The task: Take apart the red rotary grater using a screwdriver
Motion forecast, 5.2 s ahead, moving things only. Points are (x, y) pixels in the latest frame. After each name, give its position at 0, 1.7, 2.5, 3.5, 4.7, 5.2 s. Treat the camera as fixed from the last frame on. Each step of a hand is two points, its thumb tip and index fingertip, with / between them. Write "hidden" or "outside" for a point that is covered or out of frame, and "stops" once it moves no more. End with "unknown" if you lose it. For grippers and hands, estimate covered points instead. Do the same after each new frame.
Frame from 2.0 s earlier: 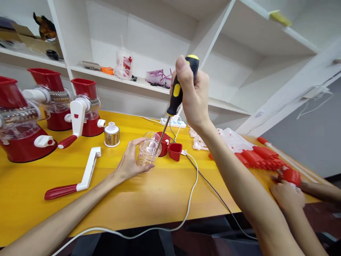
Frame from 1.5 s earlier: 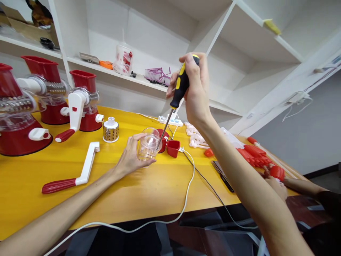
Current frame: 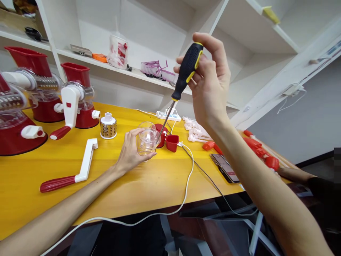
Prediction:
black and yellow screwdriver: (177, 93) (194, 91) (176, 96) (178, 95) (188, 98) (184, 95)
left hand: (155, 152)/(145, 130) (155, 152)/(146, 130) (156, 151)/(155, 137) (155, 150)/(155, 136) unknown
right hand: (202, 49)/(197, 39) (216, 45)/(223, 41) (185, 56)/(198, 37) (217, 48)/(182, 53) (210, 50)/(194, 69) (204, 55)/(195, 69)

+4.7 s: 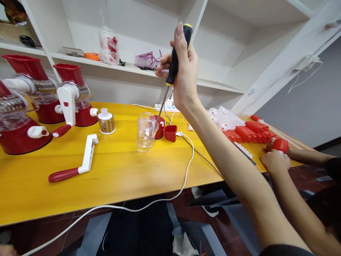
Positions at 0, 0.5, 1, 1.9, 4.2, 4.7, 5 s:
black and yellow screwdriver: (170, 80) (168, 78) (165, 78) hidden hidden hidden (161, 77)
right hand: (178, 21)/(174, 48) (176, 29)/(176, 49) (172, 35)/(176, 53) unknown

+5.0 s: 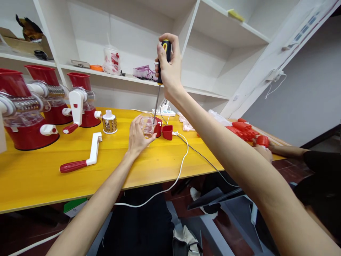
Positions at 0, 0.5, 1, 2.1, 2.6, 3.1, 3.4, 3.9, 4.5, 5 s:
black and yellow screwdriver: (160, 80) (160, 81) (160, 81) (162, 82) (161, 83) (161, 83) (163, 83) (176, 72) (170, 81) (166, 84)
right hand: (159, 42)/(163, 42) (157, 42)/(161, 41) (159, 43)/(160, 42) (165, 41)/(164, 42) (166, 45)/(165, 45) (166, 45)/(166, 46) (165, 43)/(166, 47) (186, 27)/(186, 38) (177, 42)/(179, 46) (170, 41)/(169, 46)

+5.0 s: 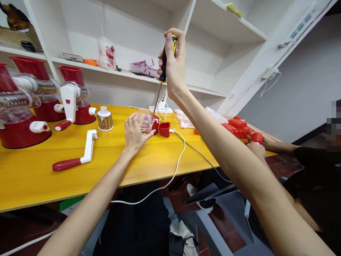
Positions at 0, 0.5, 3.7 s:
left hand: (154, 130)/(141, 114) (153, 130)/(147, 116) (154, 133)/(149, 111)

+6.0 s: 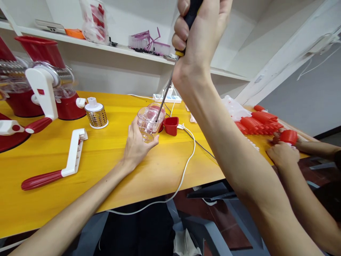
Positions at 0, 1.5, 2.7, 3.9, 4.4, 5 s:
black and yellow screwdriver: (180, 51) (172, 51) (175, 53) (177, 53) (184, 54) (194, 33)
left hand: (156, 136)/(142, 116) (156, 137)/(142, 115) (156, 137)/(143, 116) (157, 129)/(146, 107) (159, 130)/(152, 107) (159, 131)/(150, 106)

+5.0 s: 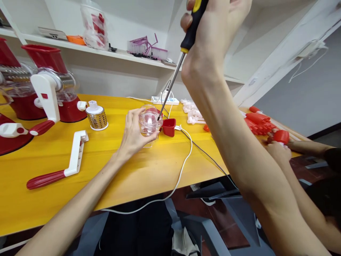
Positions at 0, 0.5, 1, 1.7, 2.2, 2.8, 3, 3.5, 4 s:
black and yellow screwdriver: (186, 46) (172, 57) (178, 69) (205, 65) (203, 84) (202, 87) (202, 87) (203, 76) (191, 62)
clear plastic grater housing: (150, 124) (149, 124) (150, 124) (147, 125) (146, 127) (144, 128) (145, 128) (141, 127) (139, 127)
left hand: (157, 132)/(148, 110) (157, 131)/(145, 110) (157, 132)/(146, 109) (156, 132)/(143, 113) (152, 129)/(147, 106) (154, 129)/(148, 111) (151, 125)/(148, 108) (146, 125)/(144, 111) (149, 133)/(140, 108)
right hand: outside outside (198, 32)/(194, 33) outside (257, 21)/(250, 40) (256, 36)/(243, 52) (261, 33)/(245, 47) outside outside

